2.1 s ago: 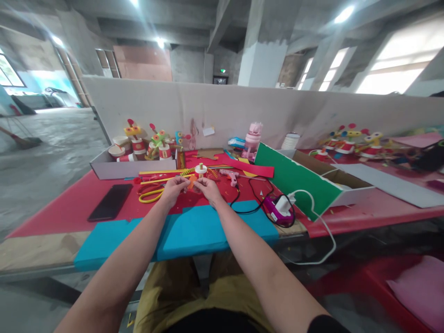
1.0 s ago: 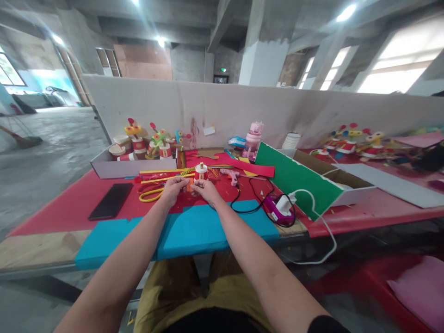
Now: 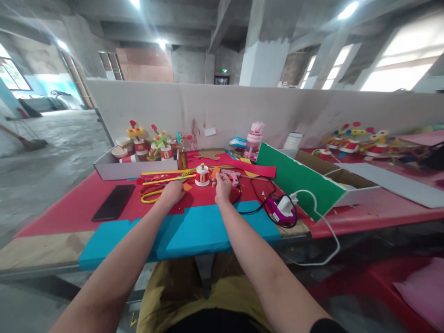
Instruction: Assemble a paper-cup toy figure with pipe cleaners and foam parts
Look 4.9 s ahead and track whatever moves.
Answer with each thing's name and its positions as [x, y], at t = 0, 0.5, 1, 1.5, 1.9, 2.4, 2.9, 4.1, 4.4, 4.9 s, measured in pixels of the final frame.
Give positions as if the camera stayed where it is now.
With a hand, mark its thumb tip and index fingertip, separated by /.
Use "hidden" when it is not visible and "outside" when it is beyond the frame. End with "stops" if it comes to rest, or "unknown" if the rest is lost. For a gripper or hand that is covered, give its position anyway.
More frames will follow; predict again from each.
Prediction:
scissors with red and yellow handles: [155, 192] [155, 192] [163, 189] [163, 190] [170, 183] [193, 191] stops
orange foam piece: [216, 172] [223, 171] [198, 182] [202, 179] [205, 174] [212, 170] [210, 170] stops
orange foam square: [187, 187] [169, 190] stops
left hand: [184, 193]/[183, 195] [166, 173]/[168, 172] [158, 197]/[160, 187] [154, 199]/[158, 188] [172, 195]/[174, 183] [181, 199]/[185, 187] stops
right hand: [216, 171]/[216, 177] [224, 170]/[222, 174] [198, 181]/[200, 182] [202, 177]/[204, 178] [205, 174]/[209, 175] [211, 172]/[214, 173] [209, 173]/[211, 174] stops

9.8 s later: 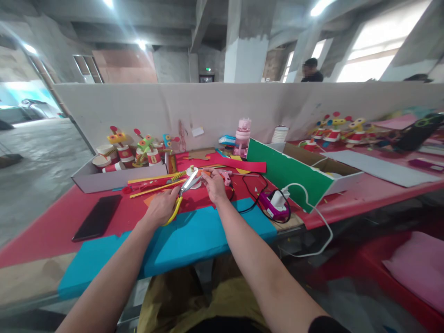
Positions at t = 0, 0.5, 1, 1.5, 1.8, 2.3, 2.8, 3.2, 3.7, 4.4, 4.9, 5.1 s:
scissors with red and yellow handles: [181, 193] [182, 193] [181, 193] [182, 193] [181, 192] [180, 191] [180, 191] [181, 192] [181, 192] [181, 193] [177, 190] [171, 187]
orange foam piece: [205, 173] [203, 175] [202, 175] [203, 174] [202, 174] [201, 175] [201, 175] [200, 176] [197, 177] [197, 177] [196, 177] [199, 177]
left hand: [179, 199]/[180, 191] [180, 199]/[181, 192] [179, 200]/[180, 193] [178, 201]/[179, 192] [177, 201]/[178, 192] [177, 199]/[178, 189] [177, 198]/[179, 188] [179, 199]/[180, 189] [178, 199]/[179, 190] [178, 200]/[178, 192] [174, 197]/[174, 189] [166, 194]/[166, 185]
right hand: [202, 173]/[205, 170] [198, 175]/[200, 171] [198, 176]/[201, 172] [199, 175]/[201, 171] [199, 175]/[202, 171] [201, 173]/[205, 171] [199, 174]/[203, 172] [197, 176]/[200, 172] [194, 179]/[197, 173] [195, 179]/[197, 173] [197, 176]/[199, 175] [201, 174]/[202, 177]

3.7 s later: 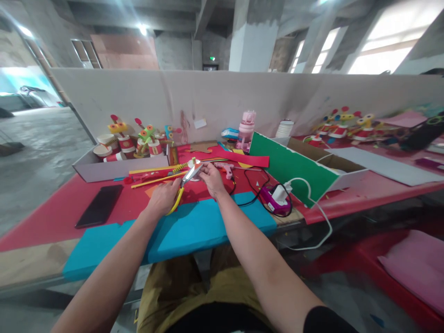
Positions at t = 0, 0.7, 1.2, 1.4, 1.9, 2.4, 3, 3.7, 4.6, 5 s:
scissors with red and yellow handles: [182, 184] [182, 184] [179, 181] [172, 179] [144, 198] [136, 205] stops
orange foam piece: [199, 169] [199, 169] [197, 169] [201, 170] [202, 172] [192, 172] [188, 167] [189, 170] stops
left hand: [179, 190]/[180, 181] [179, 191]/[179, 184] [175, 188]/[175, 180] [167, 185]/[167, 176] [143, 202]/[140, 196] [190, 170]/[188, 170] [186, 169]/[187, 171] [189, 168]/[188, 170] [186, 170]/[187, 165] [185, 174]/[187, 170]
right hand: [196, 171]/[199, 165] [196, 171]/[199, 165] [199, 168]/[201, 167] [202, 166]/[204, 169] [204, 168]/[208, 168] [196, 169]/[198, 173] [182, 169]/[184, 175] [188, 168]/[191, 175] [189, 170]/[191, 175] [187, 175]/[190, 179]

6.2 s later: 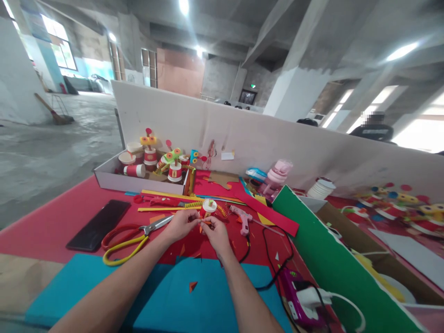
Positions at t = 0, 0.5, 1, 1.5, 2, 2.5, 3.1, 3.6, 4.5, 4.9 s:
orange foam piece: [204, 221] [201, 217] [204, 219] [200, 215] [204, 215] [196, 213] [191, 210] [188, 204] [194, 210] [194, 209]
pink hot glue gun: [242, 216] [242, 216] [242, 216] [242, 216] [242, 216] [242, 215] [247, 211] [250, 208] [216, 219] [216, 218]
left hand: [201, 220]/[198, 224] [197, 213]/[191, 218] [199, 215]/[204, 218] [195, 208]/[199, 210] [202, 215]/[202, 216] [199, 210]/[195, 209] [194, 208]/[190, 206] [190, 202]/[186, 201] [195, 209]/[190, 211] [195, 209]/[190, 211]
right hand: [200, 222]/[201, 223] [202, 221]/[202, 224] [208, 217]/[203, 223] [203, 220]/[203, 222] [204, 218]/[202, 220] [243, 216]/[246, 217] [246, 217]/[247, 221] [248, 211]/[242, 212] [216, 226]/[212, 217] [214, 226]/[211, 217]

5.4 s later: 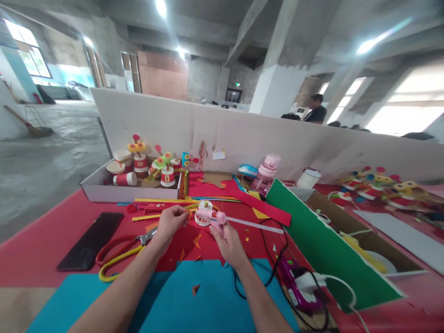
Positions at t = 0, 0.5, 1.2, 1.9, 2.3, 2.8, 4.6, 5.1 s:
orange foam piece: [189, 214] [175, 206] [170, 205] [173, 205] [177, 207] [179, 206] [193, 207] hidden
pink hot glue gun: [213, 218] [241, 211] [238, 220] stops
left hand: [191, 213]/[187, 215] [175, 203]/[171, 205] [169, 201]/[166, 202] [171, 204]/[171, 206] [175, 207]/[176, 207] [177, 208]/[179, 208] [192, 205]/[193, 204] unknown
right hand: [212, 226]/[208, 217] [236, 216]/[235, 223] [184, 206]/[185, 202] [184, 209]/[185, 210] [185, 210]/[185, 209] [185, 209]/[185, 207] [242, 207]/[237, 204] [221, 217]/[216, 215]

